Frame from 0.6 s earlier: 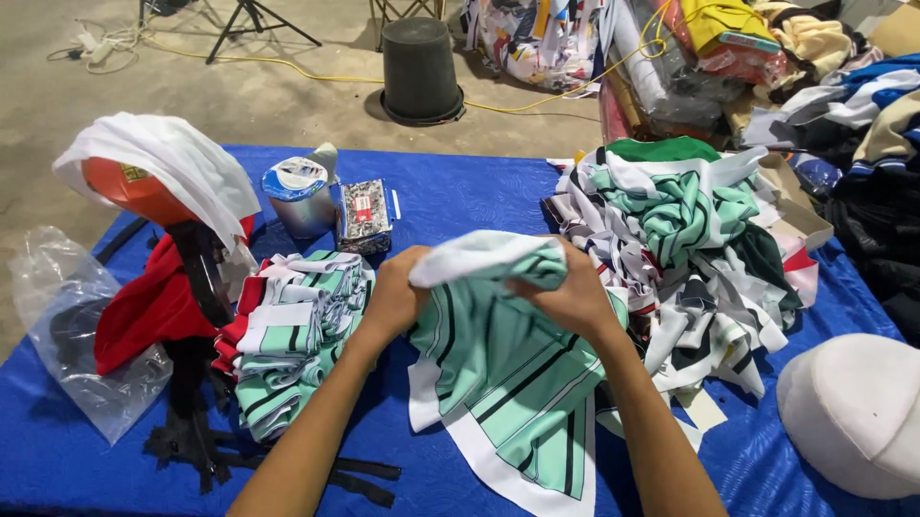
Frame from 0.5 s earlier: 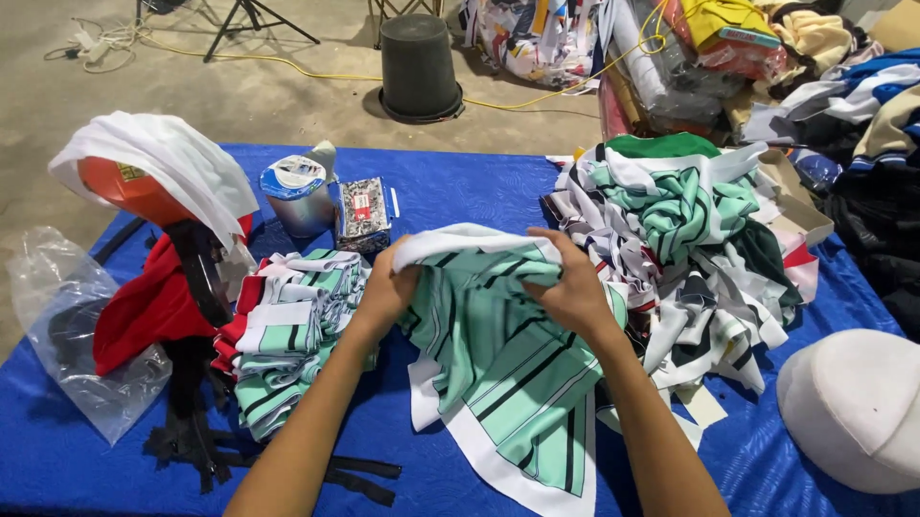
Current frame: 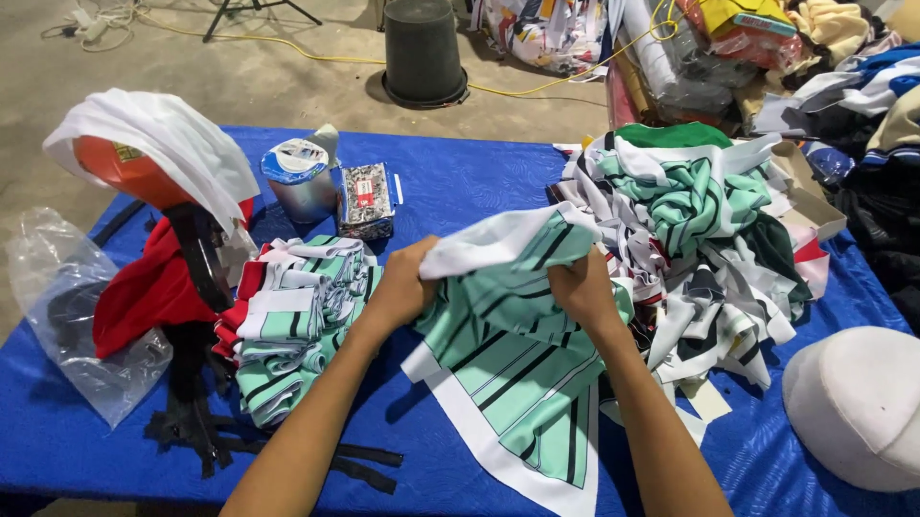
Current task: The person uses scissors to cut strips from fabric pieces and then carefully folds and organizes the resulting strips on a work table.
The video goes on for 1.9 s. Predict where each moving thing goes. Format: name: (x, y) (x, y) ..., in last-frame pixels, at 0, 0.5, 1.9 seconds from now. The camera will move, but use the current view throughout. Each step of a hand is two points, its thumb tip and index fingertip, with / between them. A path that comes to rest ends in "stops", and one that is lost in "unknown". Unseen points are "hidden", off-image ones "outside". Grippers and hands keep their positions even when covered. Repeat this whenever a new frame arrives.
mint green striped fabric with white border: (517, 342) (510, 344) (506, 286)
left hand: (445, 261)/(450, 261) (477, 287)/(457, 239) (425, 215)/(383, 172)
right hand: (544, 260)/(541, 259) (543, 265)/(540, 258) (592, 203)/(604, 183)

